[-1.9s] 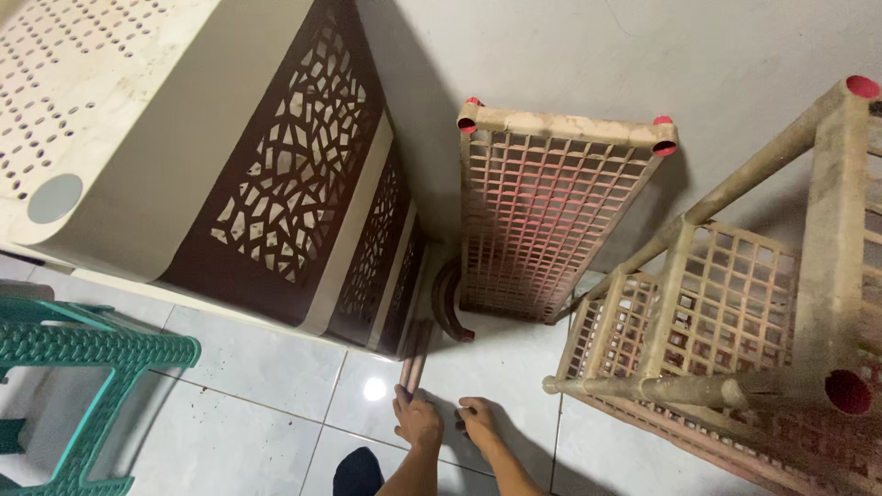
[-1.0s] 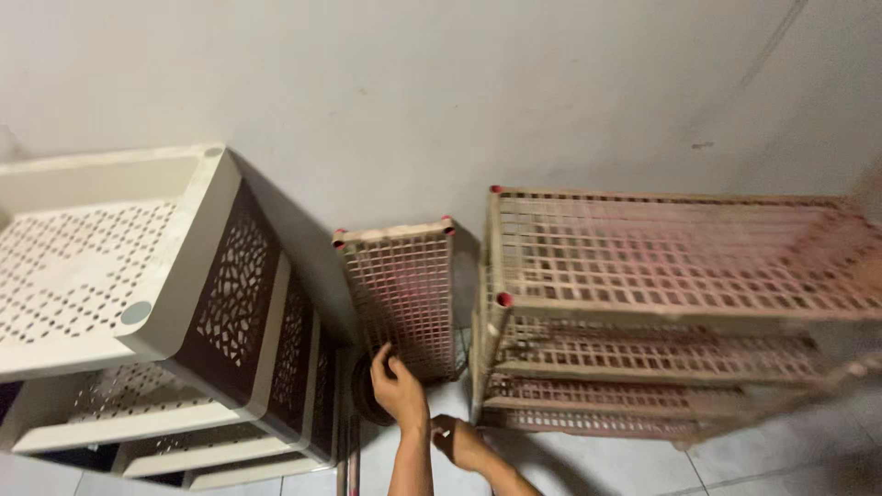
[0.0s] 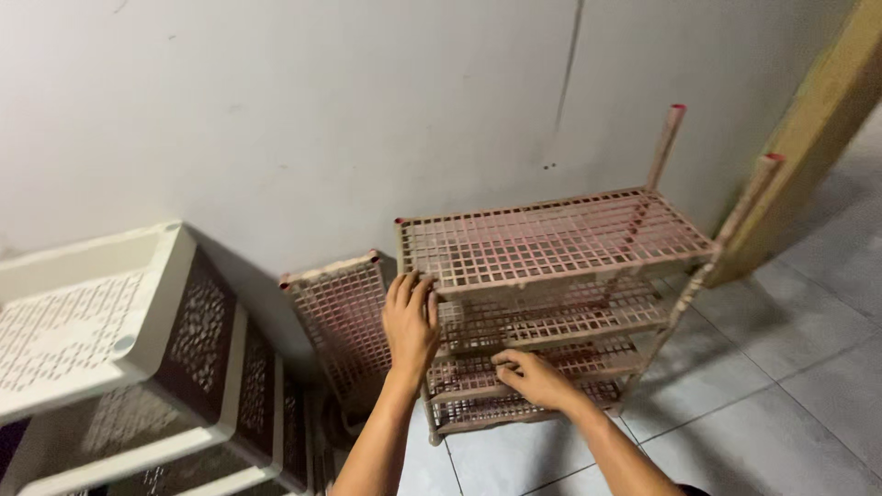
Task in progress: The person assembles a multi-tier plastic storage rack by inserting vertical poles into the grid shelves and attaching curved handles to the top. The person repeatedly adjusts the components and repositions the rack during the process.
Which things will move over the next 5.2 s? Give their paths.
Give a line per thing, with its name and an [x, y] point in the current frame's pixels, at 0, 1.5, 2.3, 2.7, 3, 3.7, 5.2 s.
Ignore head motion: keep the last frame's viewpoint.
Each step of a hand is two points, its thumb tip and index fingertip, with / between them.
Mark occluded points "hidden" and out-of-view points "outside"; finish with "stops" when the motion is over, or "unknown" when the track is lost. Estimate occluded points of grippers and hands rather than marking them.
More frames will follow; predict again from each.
left hand: [433, 293]/[428, 277] [455, 280]/[439, 258] [717, 266]/[726, 250] [701, 281]/[706, 261] [700, 280]/[705, 263] [698, 276]/[688, 269] [698, 275]/[689, 271]
right hand: [498, 374]/[496, 360] [706, 267]/[715, 256] [735, 243]/[748, 235] [710, 206]/[719, 226] [714, 202]/[714, 226] [709, 215]/[743, 213] [710, 214]/[746, 215]

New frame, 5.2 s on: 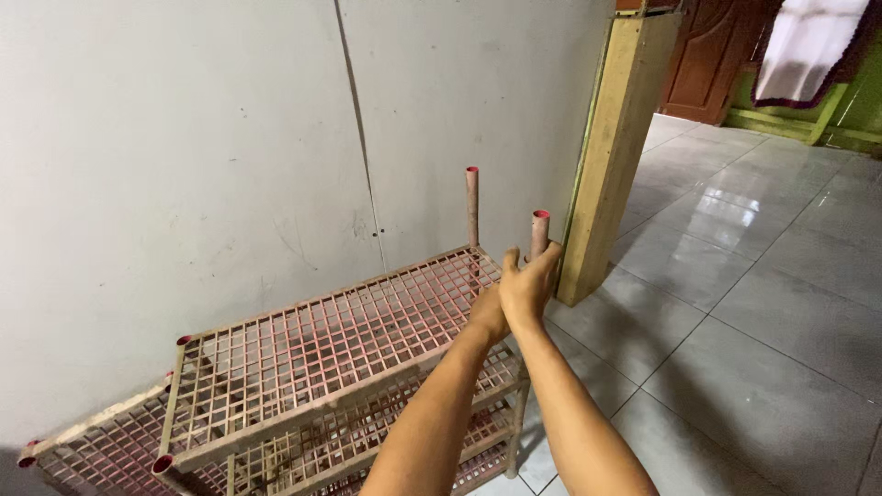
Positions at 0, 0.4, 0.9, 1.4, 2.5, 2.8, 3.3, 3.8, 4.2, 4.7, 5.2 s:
short pinkish plastic pole: [537, 252] [539, 250] [544, 255] [545, 251] [483, 239] [406, 208] [371, 225] [382, 224] stops
left hand: [526, 306]/[520, 302] [529, 311]/[529, 293] [532, 310]/[531, 289] [528, 311]/[528, 290] [512, 284]/[513, 281] [421, 243]/[409, 245] [387, 254]/[375, 263] [395, 252]/[385, 261] stops
right hand: [512, 250]/[542, 244] [521, 228]/[525, 252] [522, 238]/[538, 252] [523, 244]/[539, 254] [519, 217]/[500, 223] [496, 250]/[501, 250] [466, 208]/[480, 198] [471, 203]/[472, 210] [470, 208]/[480, 210] [470, 212]/[477, 211] [471, 216]/[483, 215]

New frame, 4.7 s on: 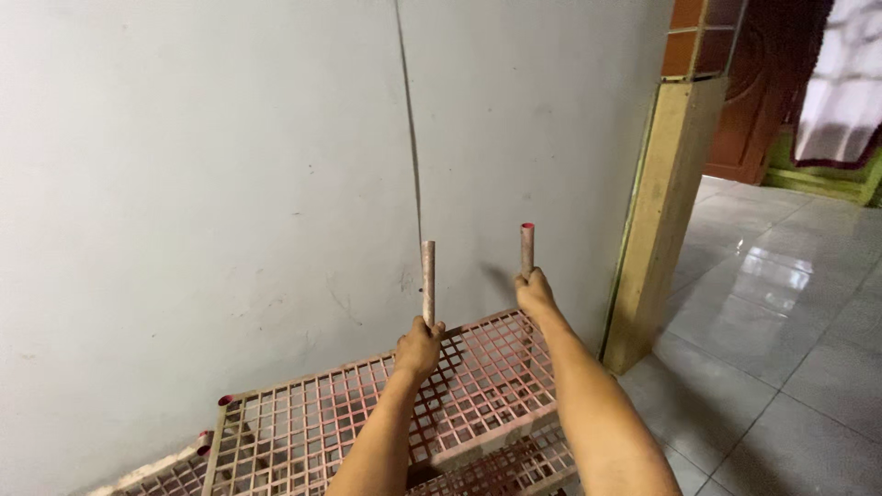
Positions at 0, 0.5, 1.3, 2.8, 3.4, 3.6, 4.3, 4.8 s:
short pinkish plastic pole: [429, 289] [428, 289] [429, 288] [394, 307] outside outside outside outside
short pinkish plastic pole: [526, 265] [529, 266] [529, 261] [488, 291] outside outside outside outside
left hand: [441, 323]/[429, 328] [440, 324]/[428, 330] [439, 322]/[429, 330] [411, 350]/[407, 360] outside outside outside outside
right hand: [518, 277]/[524, 276] [519, 282]/[532, 280] [520, 277]/[528, 270] [472, 306]/[473, 314] outside outside outside outside

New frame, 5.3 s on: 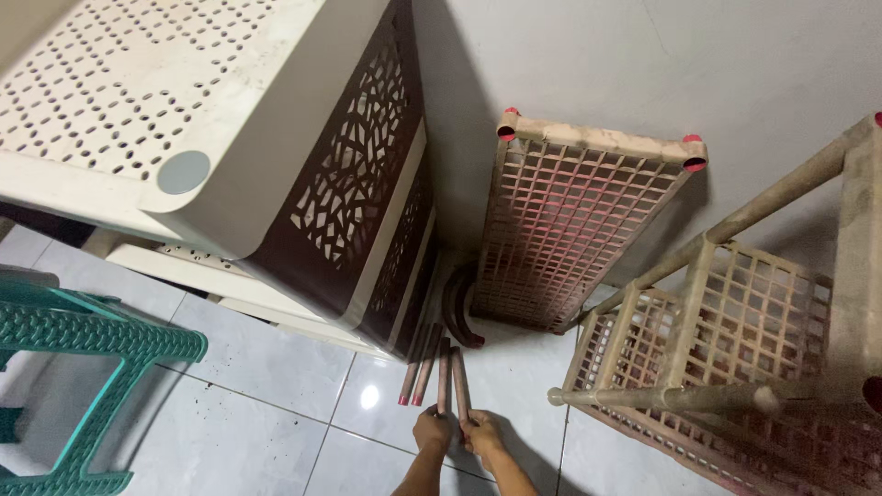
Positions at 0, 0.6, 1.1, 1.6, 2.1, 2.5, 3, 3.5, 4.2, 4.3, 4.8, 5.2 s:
short pinkish plastic pole: [444, 379] [437, 369] [438, 364] [437, 364] [447, 372] [464, 385] [499, 371] [489, 371] [473, 362] [472, 361] [467, 355] [465, 354]
short pinkish plastic pole: [462, 389] [452, 372] [449, 367] [452, 367] [457, 376] [472, 392] [503, 384] [491, 381] [473, 371] [471, 370] [466, 364] [462, 362]
short pinkish plastic pole: [412, 366] [412, 366] [419, 360] [419, 361] [424, 365] [446, 378] [487, 356] [483, 348] [477, 342] [476, 341] stops
short pinkish plastic pole: [426, 366] [426, 366] [427, 361] [428, 362] [438, 366] [457, 377] [498, 362] [493, 361] [482, 353] [481, 351] [470, 346] [467, 345]
left hand: [443, 406]/[439, 401] [437, 402]/[431, 398] [433, 401]/[413, 394] [446, 404]/[440, 377] [440, 417]/[433, 390] [452, 424]/[439, 385] [472, 392]/[483, 363] [465, 376]/[481, 351] [449, 371]/[451, 344] [446, 369]/[446, 348] [467, 360]/[446, 365] [464, 358]/[444, 366]
right hand: [457, 415]/[457, 409] [451, 410]/[446, 397] [452, 415]/[449, 398] [455, 421]/[454, 407] [466, 423]/[466, 412] [477, 423]/[477, 413] [499, 404]/[506, 395] [517, 394]/[528, 381] [504, 381]/[507, 378] [507, 378]/[512, 368] [506, 366]/[508, 353] [499, 366]/[509, 350]

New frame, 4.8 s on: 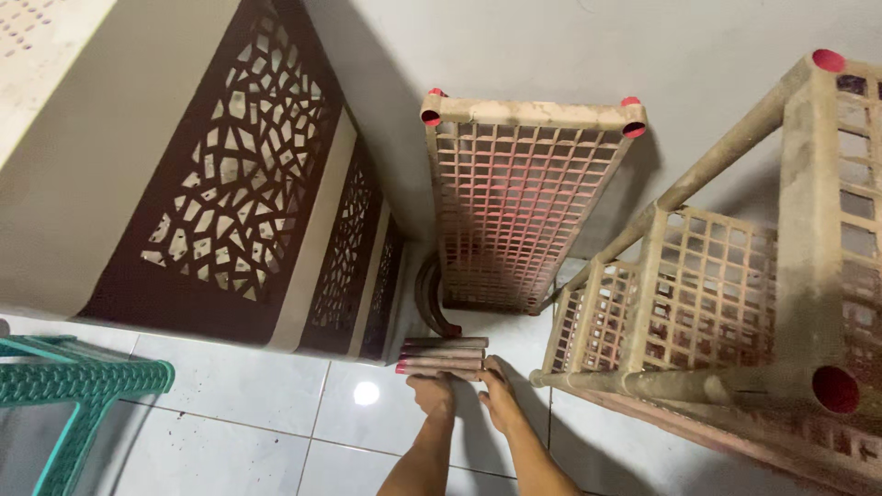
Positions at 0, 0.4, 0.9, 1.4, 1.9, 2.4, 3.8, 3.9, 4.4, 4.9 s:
short pinkish plastic pole: [441, 362] [438, 361] [434, 362] [434, 360] [417, 367] [417, 367] [417, 367] [417, 367] hidden hidden
short pinkish plastic pole: [440, 372] [435, 370] [433, 371] [432, 370] [415, 378] [415, 378] [415, 378] [415, 378] hidden hidden
short pinkish plastic pole: [446, 342] [446, 341] [437, 342] [436, 341] [422, 349] [422, 349] [422, 349] [422, 349] hidden hidden
short pinkish plastic pole: [442, 353] [439, 352] [434, 352] [435, 350] [420, 358] [420, 358] [420, 358] [420, 358] hidden hidden
left hand: [439, 368]/[419, 375] [436, 366]/[417, 376] [436, 370]/[418, 371] [433, 375]/[416, 374] [454, 386]/[435, 385] [499, 322]/[496, 306] [836, 451]/[806, 349] [823, 446]/[793, 355] [660, 214]/[673, 192] [763, 106]/[764, 65]
right hand: [477, 371]/[481, 357] [470, 372]/[482, 353] [476, 350]/[476, 341] [484, 349]/[486, 346] [479, 378]/[476, 376] [537, 397]/[527, 381] outside outside outside outside

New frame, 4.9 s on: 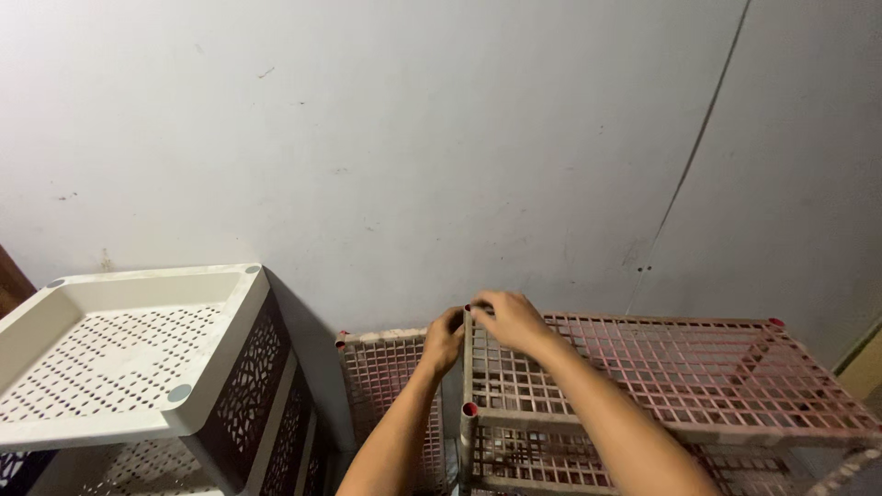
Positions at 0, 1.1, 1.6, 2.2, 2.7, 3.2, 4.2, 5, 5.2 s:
pinkish plastic grid shelf: [655, 369] [655, 369] [655, 369] [655, 369] [655, 369] [610, 367] [616, 374] [624, 368] [624, 366]
left hand: [468, 323]/[466, 309] [456, 405]/[467, 400] [472, 419]/[470, 392] [468, 387]/[474, 385] [449, 386]/[456, 380] [426, 375]/[428, 375] [690, 439]/[698, 365] [722, 417]/[734, 390] [716, 418]/[733, 391]
right hand: [472, 313]/[475, 306] [463, 307]/[474, 314] [464, 307]/[474, 313] [559, 309]/[567, 301] [869, 451]/outside [845, 449]/[841, 430] [874, 430]/[860, 412] outside/[864, 415] [866, 394]/[853, 395]

